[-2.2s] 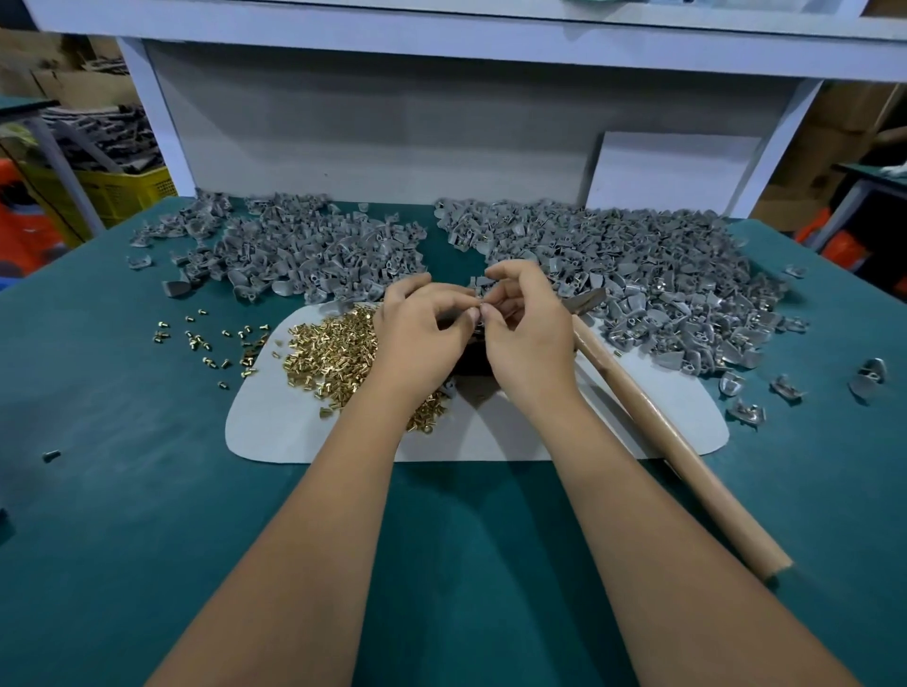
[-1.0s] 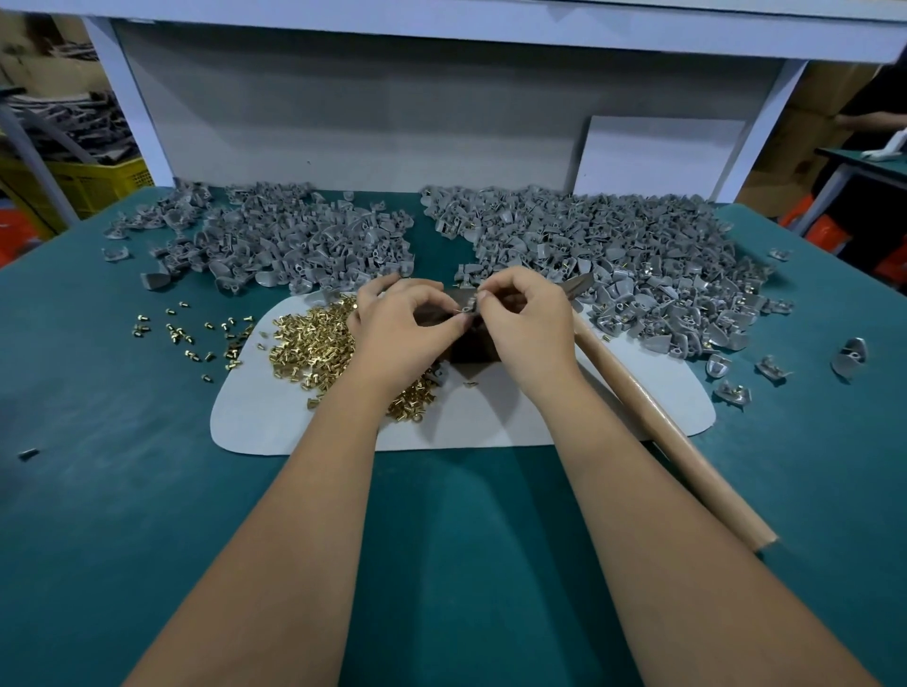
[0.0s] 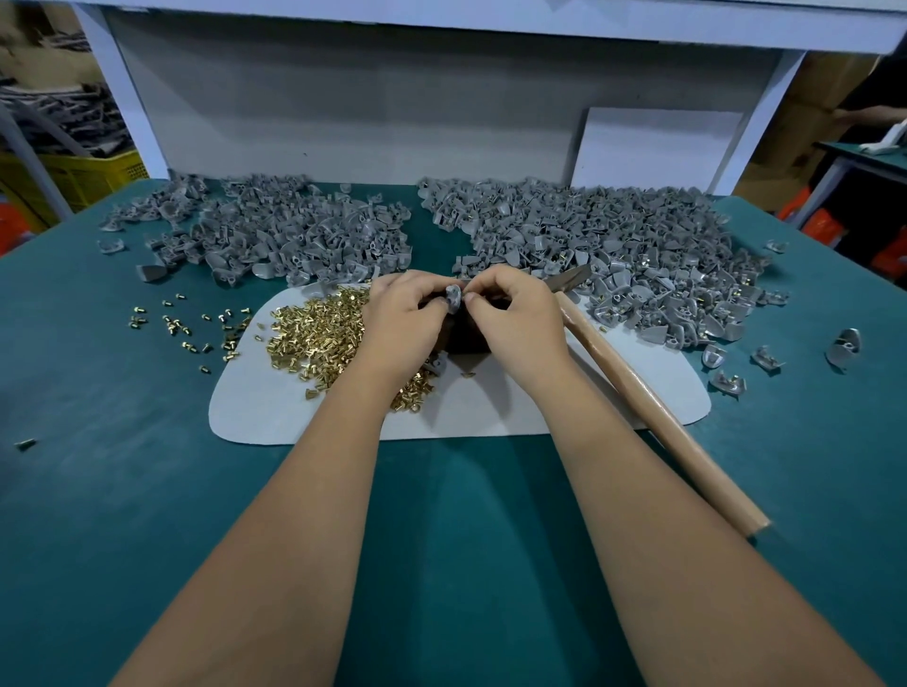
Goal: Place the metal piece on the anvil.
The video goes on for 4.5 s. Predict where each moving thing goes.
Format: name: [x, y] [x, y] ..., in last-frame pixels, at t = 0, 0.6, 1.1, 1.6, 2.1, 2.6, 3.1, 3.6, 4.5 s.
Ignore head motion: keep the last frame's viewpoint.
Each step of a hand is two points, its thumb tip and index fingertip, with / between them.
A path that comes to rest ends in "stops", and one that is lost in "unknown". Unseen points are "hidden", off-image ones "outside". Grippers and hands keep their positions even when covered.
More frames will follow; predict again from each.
left hand: [440, 293]/[462, 280] [451, 288]/[465, 287] [457, 295]/[460, 290] stops

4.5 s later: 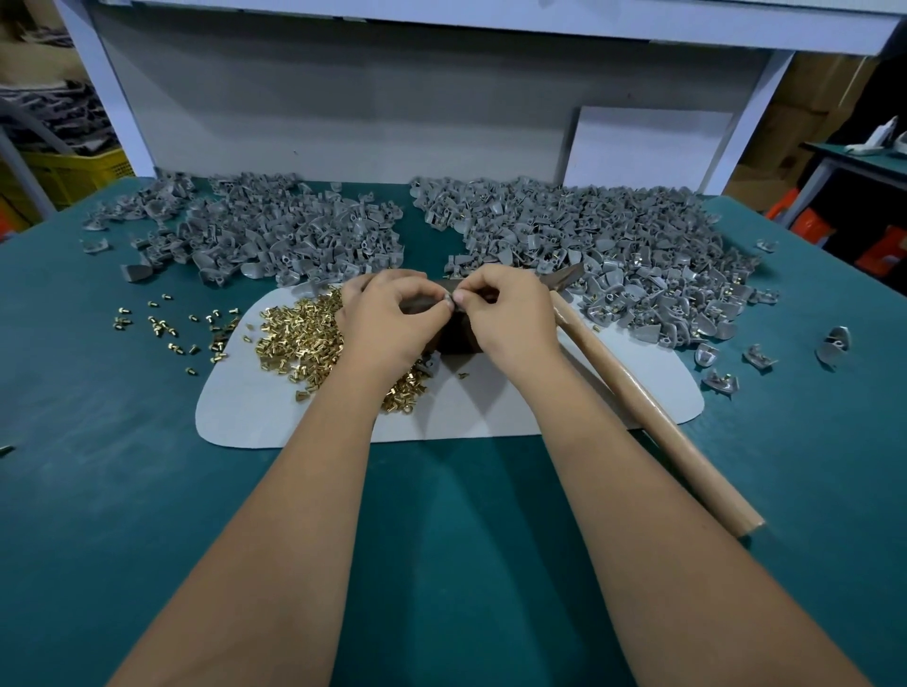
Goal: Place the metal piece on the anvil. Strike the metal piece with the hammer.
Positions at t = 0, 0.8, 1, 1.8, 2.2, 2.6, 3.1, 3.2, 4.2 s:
hammer with wooden handle: [635, 398] [635, 398] [635, 398] [635, 398] [635, 398] [639, 380] [641, 332] [631, 339] [600, 359]
right hand: [454, 290]/[451, 296] [459, 292]/[453, 294] [460, 293]/[454, 295] [460, 294]/[452, 295] [541, 245]/[524, 248] [584, 341]/[586, 339] [534, 267]/[517, 218] [537, 277]/[520, 225] [536, 322]/[521, 250]

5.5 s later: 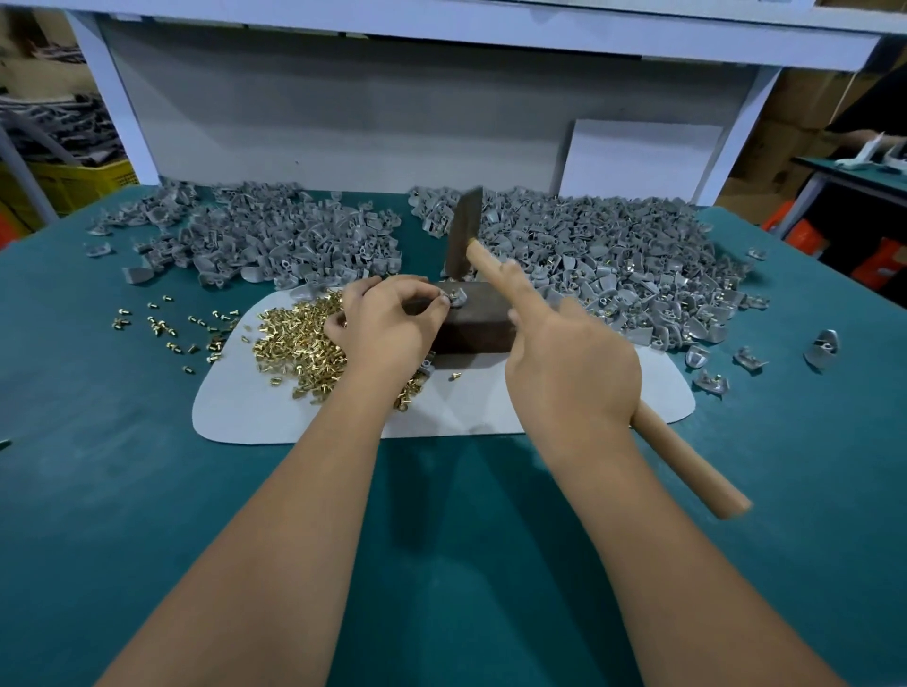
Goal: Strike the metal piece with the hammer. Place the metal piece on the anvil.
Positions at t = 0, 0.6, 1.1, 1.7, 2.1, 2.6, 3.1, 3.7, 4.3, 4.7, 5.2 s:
hammer with wooden handle: [587, 363] [628, 368] [634, 388] [632, 406] [632, 406] [643, 395] [654, 384] [620, 358] stops
right hand: [528, 327]/[514, 257] [578, 312]/[577, 252] [583, 329]/[583, 327] [452, 280]/[459, 287] [462, 285]/[461, 284] [525, 271]/[530, 296] [599, 345]/[610, 335] [551, 302]/[537, 258] [552, 320]/[526, 247] [547, 322]/[517, 256] [552, 333]/[525, 265]

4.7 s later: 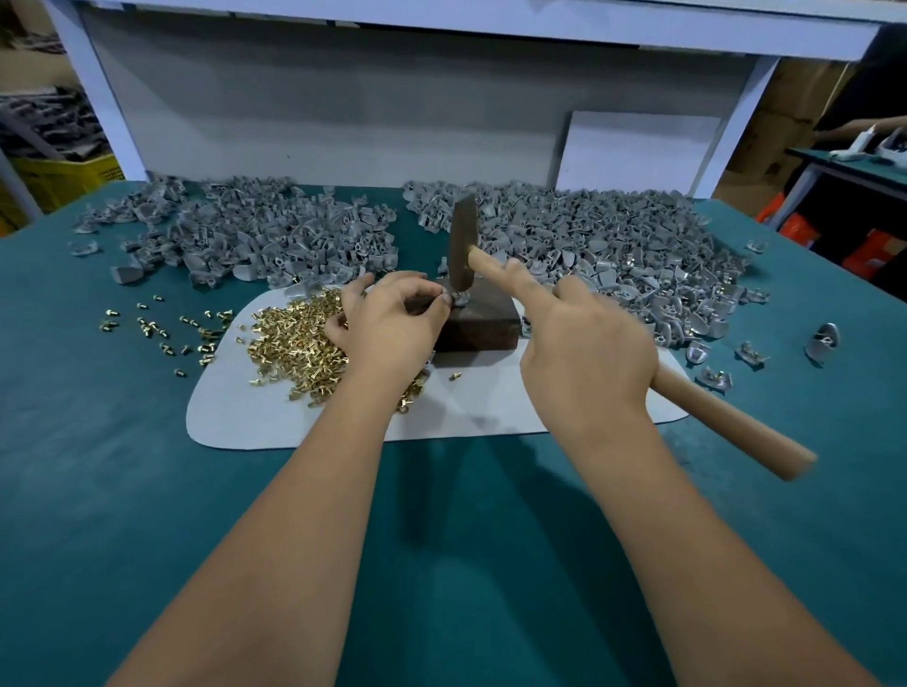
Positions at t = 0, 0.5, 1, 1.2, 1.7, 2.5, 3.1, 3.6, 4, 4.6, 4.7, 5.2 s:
hammer with wooden handle: [624, 356] [619, 359] [612, 363] [622, 354] [656, 395] [644, 414] [644, 414] [644, 414] [646, 410] [639, 341] [625, 344] [625, 351]
right hand: [549, 321]/[518, 253] [554, 332]/[526, 263] [548, 332]/[521, 263] [576, 318]/[564, 243] [611, 345]/[602, 311] [458, 274]/[460, 292] [462, 277]/[467, 290] [464, 280]/[465, 295] [583, 352]/[599, 345] [568, 301]/[562, 241] [563, 308]/[556, 248] [565, 314]/[553, 258]

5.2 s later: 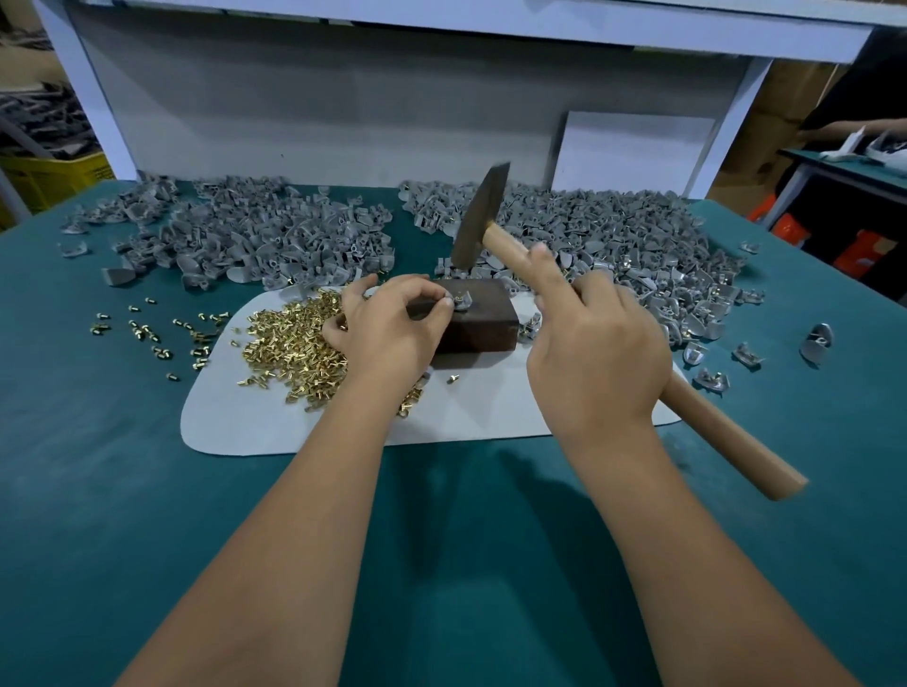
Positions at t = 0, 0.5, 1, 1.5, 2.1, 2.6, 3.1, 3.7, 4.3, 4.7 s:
hammer with wooden handle: [626, 353] [618, 347] [610, 361] [616, 334] [653, 375] [657, 410] stops
right hand: [565, 315]/[553, 259] [558, 321]/[541, 260] [548, 332]/[527, 272] [564, 301]/[550, 235] [601, 309]/[601, 266] [587, 336]/[590, 339] [460, 281]/[457, 292] [464, 286]/[467, 292] [465, 297]/[460, 300] [474, 283]/[469, 288]

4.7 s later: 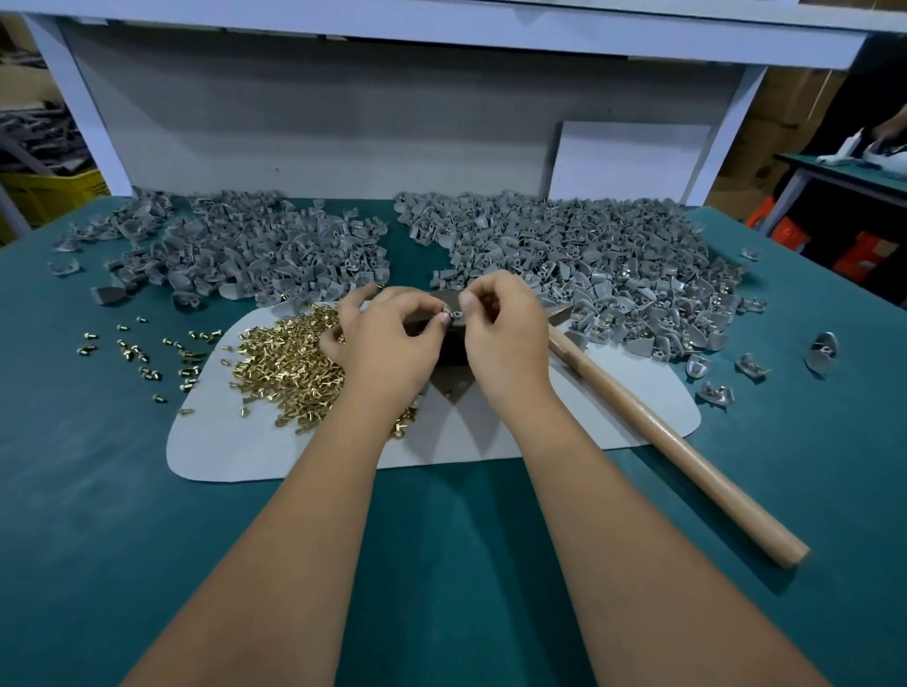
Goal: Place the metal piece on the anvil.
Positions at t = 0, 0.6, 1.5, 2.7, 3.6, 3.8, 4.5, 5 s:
small grey metal piece: hidden hidden [424, 286] [436, 287] [436, 312] [437, 311] [440, 314] [447, 315]
left hand: [441, 305]/[445, 311] [270, 263]/[277, 256] [405, 285]/[411, 283] [430, 277]/[447, 273] [438, 310]/[438, 319] stops
right hand: [468, 298]/[463, 304] [362, 333]/[338, 314] [436, 287]/[427, 289] [442, 293]/[435, 268] [438, 301]/[434, 296] [436, 301]/[433, 299] [444, 305]/[442, 313] [464, 283]/[445, 299]

